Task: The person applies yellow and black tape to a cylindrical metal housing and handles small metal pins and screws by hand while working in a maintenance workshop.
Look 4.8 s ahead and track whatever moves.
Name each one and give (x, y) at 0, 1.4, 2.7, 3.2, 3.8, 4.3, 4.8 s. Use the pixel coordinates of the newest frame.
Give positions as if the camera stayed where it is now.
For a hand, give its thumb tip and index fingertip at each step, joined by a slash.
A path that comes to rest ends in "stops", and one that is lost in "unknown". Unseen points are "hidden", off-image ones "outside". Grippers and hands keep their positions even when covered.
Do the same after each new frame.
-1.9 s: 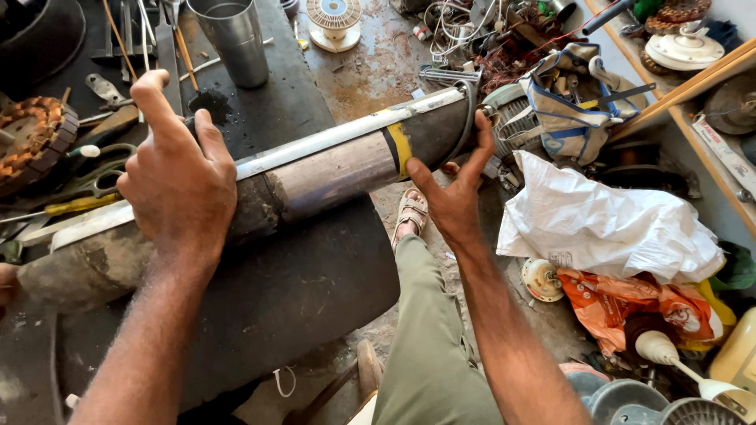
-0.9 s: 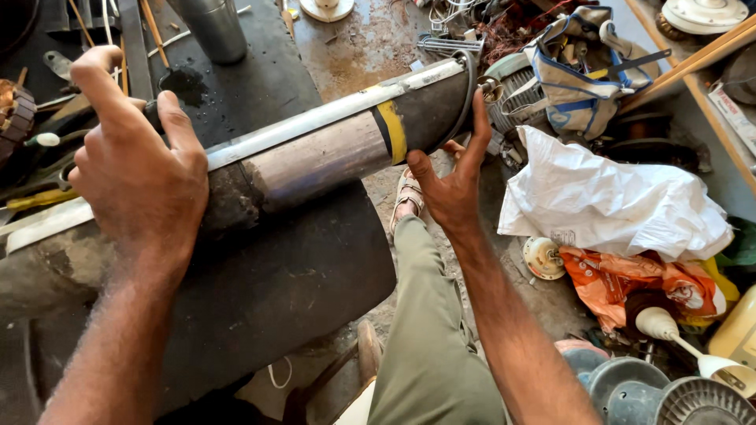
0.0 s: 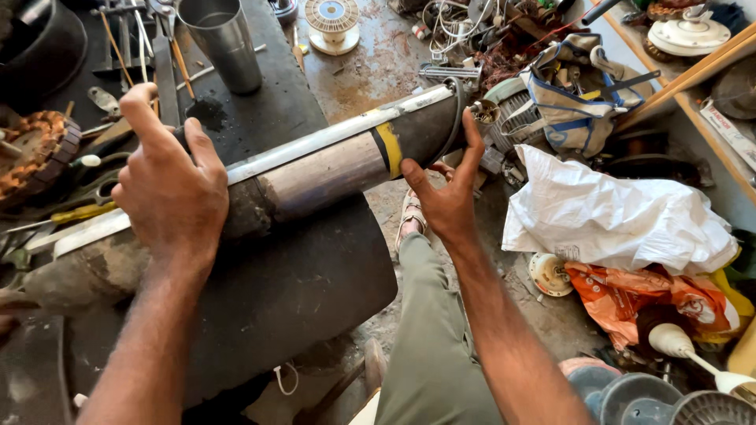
cylindrical metal pump housing with yellow tape: (250, 201) (238, 204) (235, 201) (232, 202) (226, 201) (232, 199) (231, 190)
dark lump of putty: (178, 135) (177, 129) (180, 129) (179, 128) (172, 127) (171, 128) (153, 132)
left hand: (192, 123)/(148, 94) (189, 120)/(137, 83) (194, 120)/(141, 85) (194, 118)/(145, 86) (190, 117)/(138, 85) (189, 120)/(136, 86) (159, 115)/(111, 87)
right hand: (408, 169)/(467, 115) (431, 152)/(461, 112) (424, 117)/(462, 109) (417, 107)/(461, 107) (422, 132)/(460, 107) (412, 156)/(461, 114) (420, 133)/(465, 97)

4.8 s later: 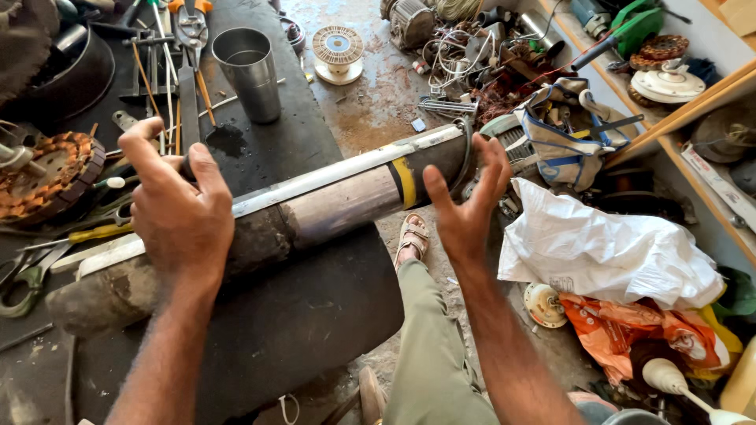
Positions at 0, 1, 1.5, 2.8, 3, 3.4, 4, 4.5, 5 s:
cylindrical metal pump housing with yellow tape: (265, 228) (276, 237) (276, 237) (283, 274) (270, 267) (272, 268) (294, 257) (300, 245) (298, 243)
dark power cable: (467, 151) (467, 151) (467, 151) (467, 151) (154, 234) (209, 207) (252, 159) (256, 153) (241, 146)
dark lump of putty: (187, 168) (161, 191) hidden hidden hidden hidden hidden hidden hidden
left hand: (193, 152)/(152, 127) (172, 162)/(133, 138) (25, 258)/outside (32, 307)/outside (18, 301)/outside (30, 298)/outside (51, 286)/(49, 289) (48, 262)/(94, 276) (50, 240)/(88, 260)
right hand: (435, 171)/(477, 139) (457, 223)/(459, 215) (509, 200)/(519, 191) (296, 181)/(276, 155) (217, 232)/(186, 202) (280, 175)/(274, 179) (520, 137)/(518, 107) (531, 141)/(539, 135) (501, 136)/(487, 117)

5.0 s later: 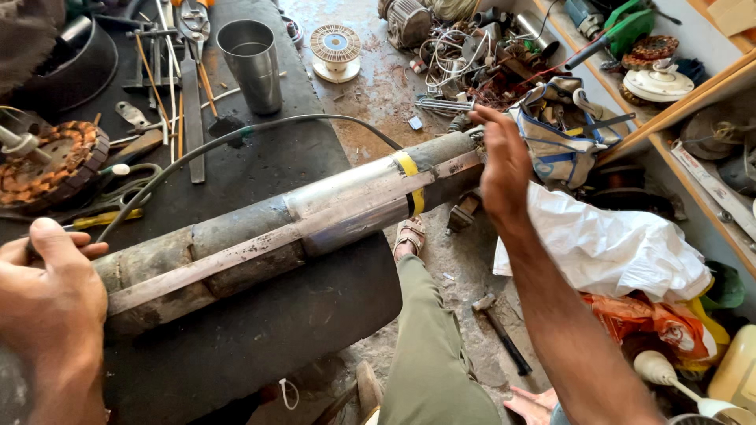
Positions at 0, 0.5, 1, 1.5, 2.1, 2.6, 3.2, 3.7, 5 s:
cylindrical metal pump housing with yellow tape: (289, 231) (275, 187) (278, 180) (267, 181) (246, 187) (254, 186) (259, 179) stops
dark power cable: (230, 137) (230, 137) (230, 137) (230, 137) (207, 140) (217, 132) (230, 140) stops
left hand: (41, 221)/(79, 242) (42, 141)/(73, 168) (120, 110)/(66, 89) (182, 109)/(143, 83) (116, 118)/(59, 100) (141, 112)/(85, 90) (146, 106)/(110, 86) (148, 109)/(121, 92) (148, 106)/(119, 87)
right hand: (491, 129)/(477, 110) (418, 67)/(419, 83) (417, 58)/(417, 65) (436, 149)/(446, 133) (211, 113)/(228, 116) (199, 96)/(236, 106) (431, 151)/(446, 144) (407, 153)/(432, 138) (405, 164)/(441, 133)

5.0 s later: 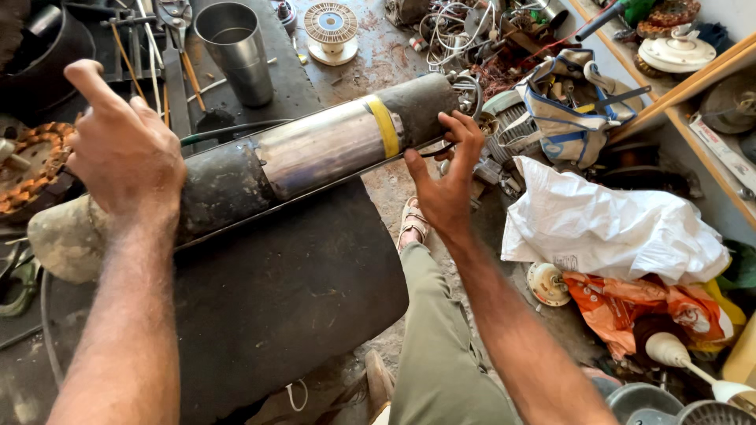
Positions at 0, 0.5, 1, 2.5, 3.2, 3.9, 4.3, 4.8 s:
dark lump of putty: hidden hidden hidden (391, 368) (376, 377) (221, 107) (211, 111) (215, 100)
small dark piece of putty: hidden hidden hidden hidden (483, 292) (494, 304) (446, 289) (448, 244)
left hand: (129, 95)/(94, 75) (130, 97)/(92, 74) (130, 97)/(89, 76) (395, 355)/(380, 337) (395, 369)/(379, 342) (229, 111)/(215, 98) stops
right hand: (409, 148)/(447, 112) (412, 138)/(453, 96) (403, 126)/(449, 97) (409, 369)/(403, 357) (503, 287)/(481, 278) (518, 286)/(495, 317) (461, 300)/(445, 275) (462, 239)/(449, 227)

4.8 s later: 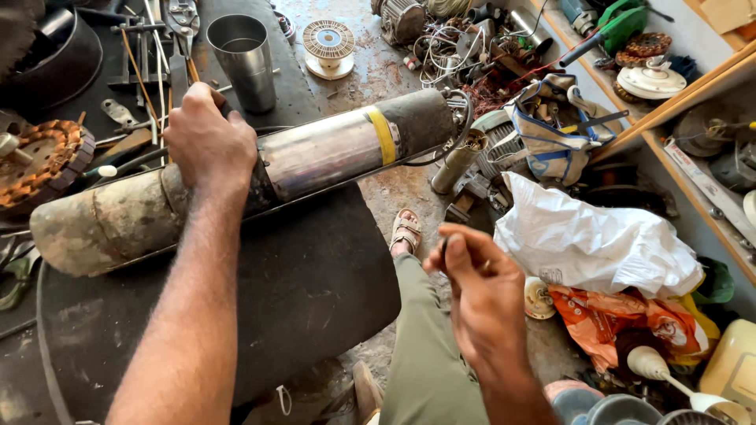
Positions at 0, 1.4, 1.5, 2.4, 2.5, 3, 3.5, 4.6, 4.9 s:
dark lump of putty: (224, 106) (229, 92) (235, 101) (233, 96) (232, 95) (229, 92) (230, 92) (225, 94) (224, 94)
small dark piece of putty: (444, 248) hidden hidden (401, 118) (400, 116) (392, 109) (391, 115) (386, 117) (385, 118)
right hand: (457, 243)/(444, 232) (416, 157)/(395, 108) (416, 148)/(392, 103) (412, 190)/(401, 128) (409, 188)/(399, 123) (393, 173)/(394, 111) (403, 161)/(390, 117) (389, 128)/(394, 118) (389, 129)/(400, 125)

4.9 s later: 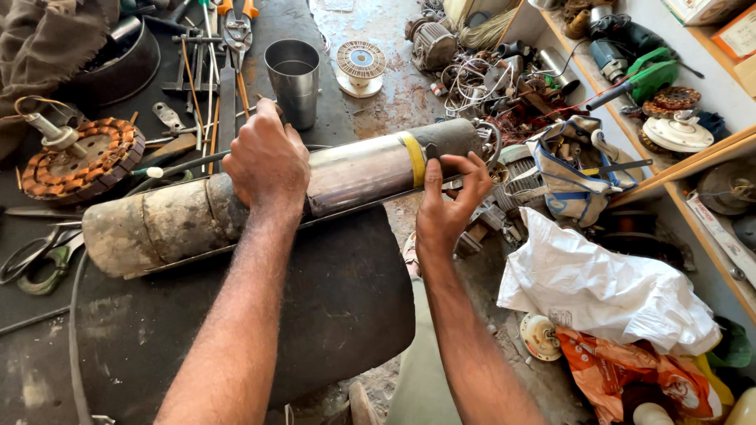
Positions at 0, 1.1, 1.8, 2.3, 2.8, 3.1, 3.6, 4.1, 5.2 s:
cylindrical metal pump housing with yellow tape: (288, 189) (289, 183) (284, 195) (285, 199) (283, 198) (283, 199) (283, 201) (281, 203) (282, 213)
dark lump of putty: (279, 112) (284, 107) hidden hidden hidden (287, 125) (286, 128) (286, 131) (294, 152)
left hand: (283, 124)/(273, 120) (289, 120)/(277, 114) (286, 124)/(275, 122) (286, 127)/(275, 126) (284, 128)/(273, 125) (292, 131)/(277, 122) (295, 132)/(278, 124) (292, 135)/(277, 126) (298, 151)/(286, 141)
right hand: (433, 163)/(444, 159) (443, 132)/(491, 121) (433, 143)/(479, 127) (449, 137)/(475, 127) (425, 155)/(471, 135) (428, 154)/(471, 136) (435, 157)/(474, 144) (459, 142)/(482, 141) (462, 168)/(490, 158)

